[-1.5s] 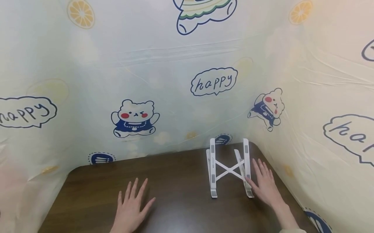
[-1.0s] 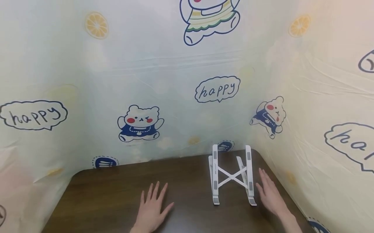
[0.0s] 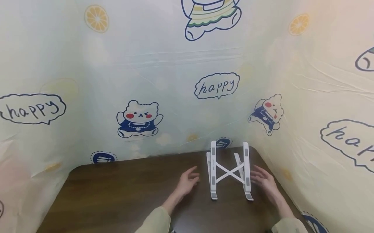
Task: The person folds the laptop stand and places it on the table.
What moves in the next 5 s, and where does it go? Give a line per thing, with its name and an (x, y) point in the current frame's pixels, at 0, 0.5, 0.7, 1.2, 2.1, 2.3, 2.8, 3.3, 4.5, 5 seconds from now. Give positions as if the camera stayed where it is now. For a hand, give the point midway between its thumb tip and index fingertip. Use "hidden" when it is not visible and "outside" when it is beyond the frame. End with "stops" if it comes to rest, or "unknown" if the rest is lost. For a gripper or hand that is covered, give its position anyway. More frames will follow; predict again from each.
white folding laptop stand: (230, 173) (230, 173) (230, 173) (230, 173) (229, 173) (229, 174) (226, 176) (219, 178) (195, 186) (187, 188)
left hand: (192, 172) (196, 171) (200, 171) (206, 167) (207, 165) (207, 166) (204, 167) (196, 170) (169, 179) (160, 183)
right hand: (250, 172) (246, 171) (244, 170) (244, 166) (242, 165) (242, 165) (238, 168) (231, 170) (207, 175) (200, 177)

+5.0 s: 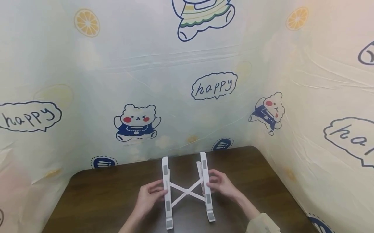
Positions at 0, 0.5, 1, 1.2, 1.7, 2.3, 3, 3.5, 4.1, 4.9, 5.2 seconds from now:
left hand: (160, 187) (155, 188) (153, 191) (154, 193) (154, 193) (155, 192) (155, 190) (155, 191) (154, 191) (157, 190) (159, 191)
right hand: (200, 180) (195, 181) (193, 183) (193, 184) (194, 184) (194, 183) (193, 182) (193, 181) (194, 181) (191, 183) (189, 183)

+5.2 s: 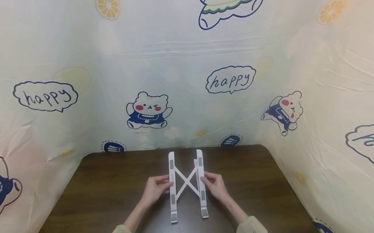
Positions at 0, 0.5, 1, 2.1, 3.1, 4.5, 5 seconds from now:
left hand: (166, 181) (167, 181) (169, 181) (172, 181) (177, 182) (180, 181) (180, 182)
right hand: (196, 176) (195, 177) (195, 177) (192, 178) (189, 179) (186, 180) (186, 180)

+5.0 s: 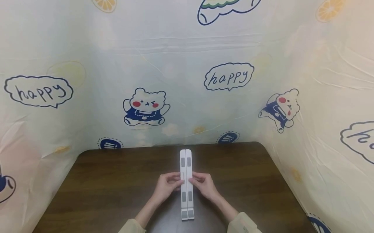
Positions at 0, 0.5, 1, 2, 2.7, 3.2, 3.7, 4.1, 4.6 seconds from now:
left hand: (177, 179) (172, 185) (172, 194) (176, 200) (176, 199) (175, 197) (173, 196) stops
right hand: (183, 177) (187, 173) (191, 160) (185, 153) (186, 153) (189, 154) (191, 155) (191, 155) (193, 157)

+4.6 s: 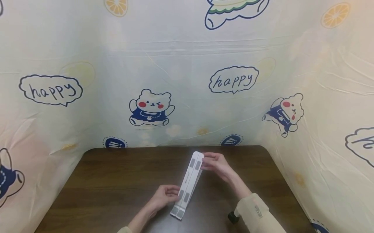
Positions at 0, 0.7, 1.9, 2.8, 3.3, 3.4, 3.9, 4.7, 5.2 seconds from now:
white folding laptop stand: (189, 183) (188, 181) (187, 177) (186, 173) stops
left hand: (174, 195) (172, 189) (170, 183) (168, 178) (161, 176) (157, 176) (156, 184) (155, 188) (156, 187)
right hand: (196, 158) (198, 158) (201, 161) (200, 161) (200, 156) (200, 154) (202, 150) (197, 151) (198, 152)

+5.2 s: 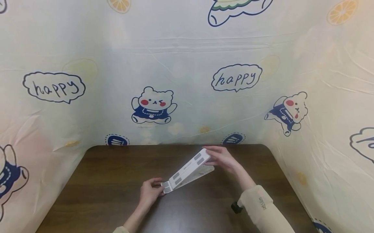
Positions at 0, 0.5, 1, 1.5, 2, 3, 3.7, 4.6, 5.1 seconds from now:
left hand: (158, 185) (157, 189) (159, 193) (158, 192) (158, 188) (157, 184) (157, 180) (156, 177) (156, 175)

